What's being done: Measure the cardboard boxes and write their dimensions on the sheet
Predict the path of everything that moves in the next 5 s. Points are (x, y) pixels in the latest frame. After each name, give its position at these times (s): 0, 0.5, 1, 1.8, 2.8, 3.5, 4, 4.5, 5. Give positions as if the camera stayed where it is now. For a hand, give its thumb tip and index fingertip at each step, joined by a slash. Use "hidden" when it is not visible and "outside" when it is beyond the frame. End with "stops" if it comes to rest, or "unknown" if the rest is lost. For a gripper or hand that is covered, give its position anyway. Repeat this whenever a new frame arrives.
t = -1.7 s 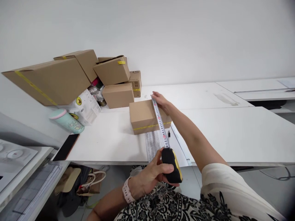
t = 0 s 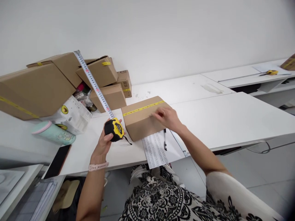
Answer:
cardboard box with yellow tape: (145, 118) (145, 118) (145, 118) (145, 118) (145, 118) (145, 118) (146, 116) (137, 110) (135, 115)
yellow and black tape measure: (114, 130) (132, 128) (143, 145) (178, 183) (191, 190) (175, 174) (123, 137) (113, 116) (120, 112)
left hand: (114, 134)/(112, 118) (134, 134)/(130, 115) (144, 146)/(142, 130) (182, 188)/(177, 167) (201, 204)/(183, 173) (182, 201)/(167, 145) (127, 145)/(120, 130) (116, 116)/(115, 111) unknown
right hand: (152, 116)/(155, 118) (169, 145)/(167, 144) (178, 114)/(177, 114) (150, 97)/(146, 97) (147, 100)/(146, 98) (152, 93)/(148, 94) (168, 122)/(165, 116) (154, 102)/(157, 107) (167, 137)/(171, 137)

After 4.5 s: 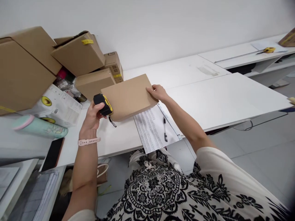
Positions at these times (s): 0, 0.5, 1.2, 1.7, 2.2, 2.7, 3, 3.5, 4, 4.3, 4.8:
cardboard box with yellow tape: (130, 97) (127, 102) stops
yellow and black tape measure: (103, 105) (110, 101) (118, 96) stops
black and clear pen: (165, 129) (165, 129) (162, 113) (155, 110) (155, 108) (155, 111) stops
right hand: (146, 87)/(150, 92) (161, 123)/(165, 123) (163, 111)/(162, 116) (154, 115)/(157, 117) stops

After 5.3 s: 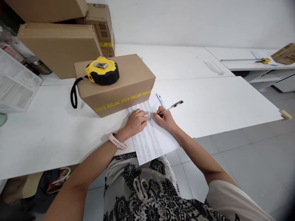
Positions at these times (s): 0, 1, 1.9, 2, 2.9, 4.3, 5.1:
black and clear pen: (169, 108) (169, 108) (170, 108) (170, 108) (170, 108) (166, 119) (147, 119)
left hand: (144, 120)/(151, 120) (145, 119)/(150, 120) (144, 120)/(151, 120) (145, 119)/(150, 120) (145, 120)/(151, 120) (144, 118)/(151, 119) (116, 81)/(83, 53)
right hand: (154, 114)/(159, 116) (154, 114)/(159, 116) (155, 114)/(160, 115) (155, 113)/(160, 115) (155, 114)/(160, 115) (164, 109)/(157, 107) (162, 109)/(156, 107)

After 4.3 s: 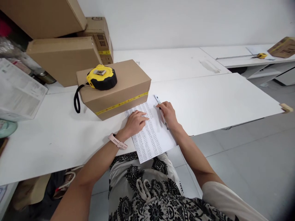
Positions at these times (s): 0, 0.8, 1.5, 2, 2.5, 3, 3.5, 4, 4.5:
yellow and black tape measure: (102, 77) (102, 77) (122, 139) (100, 125) (42, 89) (48, 88) (48, 90) (63, 137) (125, 128)
black and clear pen: (164, 118) (146, 119) stops
left hand: (143, 119)/(150, 119) (114, 85)/(84, 63) (110, 149)/(119, 125) (92, 135)/(96, 111) (23, 72)/(40, 82) (31, 78)/(46, 81) (33, 81)/(50, 85) (41, 143)/(72, 122) (115, 131)/(126, 120)
right hand: (162, 109)/(155, 107) (160, 109)/(155, 107) (154, 117)/(144, 120) (146, 97)/(148, 98) (139, 69)/(143, 68) (138, 69)/(141, 70) (138, 70)/(139, 70) (136, 54)/(141, 56) (95, 66)/(94, 64)

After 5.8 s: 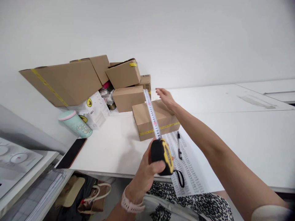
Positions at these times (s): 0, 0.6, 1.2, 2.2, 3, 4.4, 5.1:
cardboard box with yellow tape: (155, 120) (156, 110) (155, 118) stops
yellow and black tape measure: (162, 157) (126, 132) (127, 130) (181, 153) (175, 164) (143, 106) (143, 106)
black and clear pen: (179, 145) (179, 145) (179, 145) (179, 145) (179, 145) (212, 145) (207, 141)
left hand: (165, 163)/(163, 142) (125, 134)/(128, 123) (130, 133)/(130, 119) (184, 146)/(183, 142) (191, 170)/(181, 145) (191, 169)/(194, 162) (191, 169)/(193, 160)
right hand: (158, 92)/(157, 96) (176, 108)/(175, 104) (173, 103)/(175, 99) (155, 100)/(153, 102) (162, 87)/(160, 88) (202, 138)/(203, 142) (188, 139)/(194, 143)

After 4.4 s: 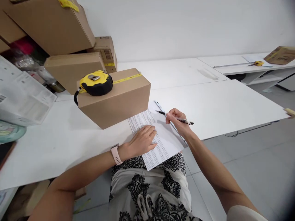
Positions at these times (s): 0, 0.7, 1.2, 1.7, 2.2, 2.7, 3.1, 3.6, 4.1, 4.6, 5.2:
right hand: (167, 114)/(168, 116) (156, 116)/(161, 118) (157, 119)/(162, 121) stops

